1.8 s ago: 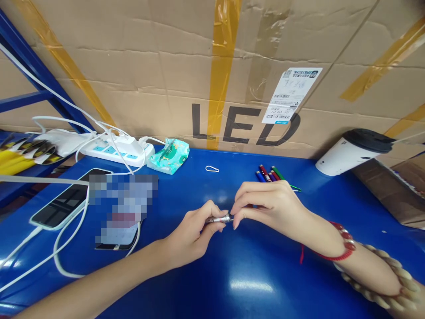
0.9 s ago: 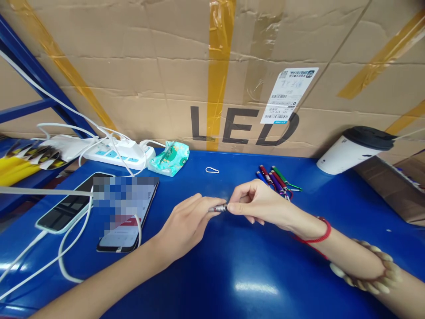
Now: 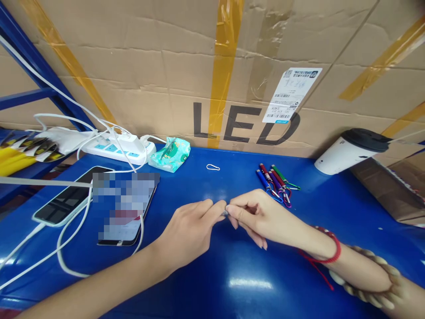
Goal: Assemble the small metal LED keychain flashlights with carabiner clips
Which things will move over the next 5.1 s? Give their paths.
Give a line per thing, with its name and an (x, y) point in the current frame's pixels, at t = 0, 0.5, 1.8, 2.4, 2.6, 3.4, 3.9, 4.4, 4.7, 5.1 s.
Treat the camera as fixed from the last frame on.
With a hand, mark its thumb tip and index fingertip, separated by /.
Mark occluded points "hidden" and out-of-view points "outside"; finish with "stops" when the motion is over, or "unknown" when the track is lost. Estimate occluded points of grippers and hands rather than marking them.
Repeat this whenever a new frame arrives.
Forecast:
silver flashlight body: (222, 214) (223, 207) (230, 230) (227, 221) (231, 230) (228, 229) (232, 229) (237, 245) (236, 239) (222, 211)
silver flashlight end cap: (226, 214) (229, 205) (234, 229) (236, 220) (236, 229) (239, 230) (241, 230) (242, 245) (236, 230) (228, 211)
left hand: (216, 213)/(226, 208) (220, 209)/(232, 200) (214, 226)/(229, 231) (226, 221)/(234, 225) (224, 227)/(234, 229) (225, 227)/(236, 229) (229, 229)/(240, 239) (224, 241)/(234, 239) (222, 237)/(232, 231) (216, 208)/(226, 208)
right hand: (221, 210)/(236, 230) (228, 206)/(236, 222) (233, 230)/(237, 244) (236, 231)/(250, 237) (236, 233)/(249, 242) (230, 231)/(249, 252) (253, 228)/(252, 228) (244, 242)/(247, 257) (233, 240)/(246, 260) (222, 217)/(231, 228)

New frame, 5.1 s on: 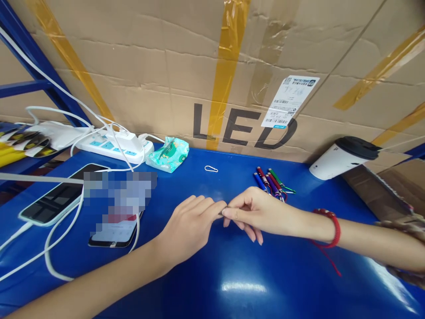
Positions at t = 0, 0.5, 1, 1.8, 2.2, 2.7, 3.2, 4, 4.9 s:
silver flashlight body: (220, 213) (212, 196) (222, 208) (217, 210) (210, 203) (200, 199) (198, 198) (194, 200) (193, 198)
silver carabiner clip: (211, 168) (211, 168) (211, 168) (227, 188) (231, 185) (224, 205) (219, 193) (216, 203) (210, 200)
silver flashlight end cap: (227, 212) (220, 194) (225, 201) (220, 196) (212, 192) (199, 186) (197, 184) hidden hidden
left hand: (215, 210)/(224, 209) (214, 198)/(220, 198) (225, 207)/(228, 216) (222, 197)/(228, 213) (217, 195)/(217, 212) (221, 199)/(203, 205) (212, 187)/(208, 203) (209, 195)/(197, 207) (205, 194)/(196, 201)
right hand: (221, 218)/(229, 230) (231, 210)/(230, 199) (216, 174)/(216, 173) (233, 198)/(232, 197) (236, 197)/(236, 196) (238, 205)/(235, 209) (229, 204)/(226, 205) (218, 211)/(210, 199) (225, 189)/(221, 185)

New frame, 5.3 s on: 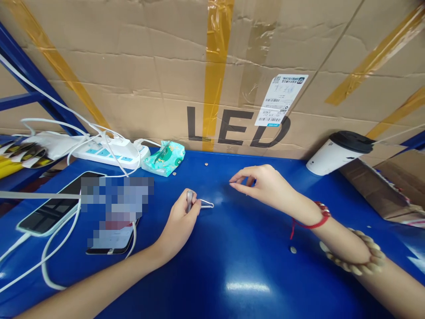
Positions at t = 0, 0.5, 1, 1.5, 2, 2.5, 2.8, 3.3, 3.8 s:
silver flashlight body: (189, 201) (198, 204) (206, 204) (225, 238) (214, 237) (205, 231) (202, 231) (201, 225) (200, 230)
silver carabiner clip: (206, 205) (213, 211) (213, 207) stops
left hand: (200, 198)/(192, 204) (211, 206)/(201, 208) (214, 208)/(210, 206) (233, 250)/(224, 239) (221, 249)/(212, 238) (210, 245)/(205, 232) (205, 246)/(201, 233) (205, 242)/(201, 229) (204, 244)/(200, 233)
right hand: (235, 184)/(232, 185) (250, 188)/(247, 187) (312, 219)/(306, 213) (300, 268)/(286, 225) (291, 257)/(285, 232) (295, 260)/(289, 234) (299, 262)/(291, 239) (317, 277)/(309, 251) (378, 311)/(363, 282)

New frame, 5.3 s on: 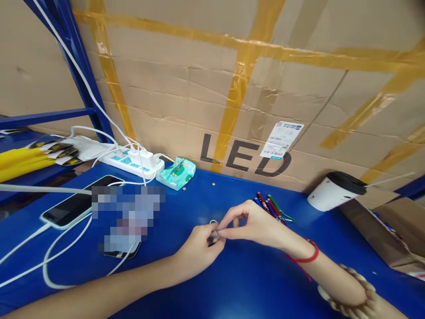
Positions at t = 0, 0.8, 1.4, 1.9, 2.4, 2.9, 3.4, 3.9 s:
silver flashlight body: (213, 237) (204, 238) (213, 259) (203, 234) (202, 227) (199, 223) (198, 233) (198, 233)
button cell battery: (213, 184) (213, 184) (213, 184) (214, 191) (214, 199) (201, 216) hidden hidden
button cell battery: (184, 188) (184, 188) (184, 188) (184, 188) (184, 188) (184, 188) (183, 189) (196, 198)
left hand: (225, 237)/(219, 244) (214, 238)/(216, 241) (228, 256)/(214, 264) (216, 232)/(205, 240) (213, 228)/(203, 233) (210, 224)/(205, 229) (209, 234)/(199, 235) (212, 228)/(198, 234)
right hand: (221, 238)/(218, 232) (222, 232)/(211, 236) (221, 195)/(218, 185) (218, 190)/(217, 191) (216, 200)/(215, 201) (206, 219)/(201, 219) (187, 193)/(184, 190) (197, 200)/(194, 199)

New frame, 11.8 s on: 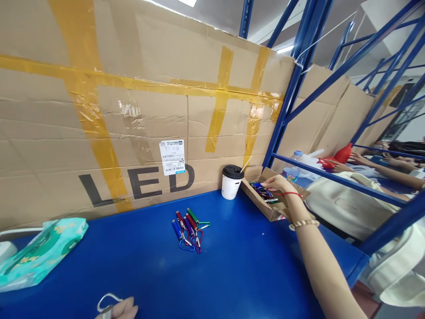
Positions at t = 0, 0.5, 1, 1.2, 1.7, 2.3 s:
silver flashlight body: hidden outside (115, 301) (119, 300) (111, 316) outside
silver flashlight end cap: hidden hidden hidden (126, 283) (113, 311) outside

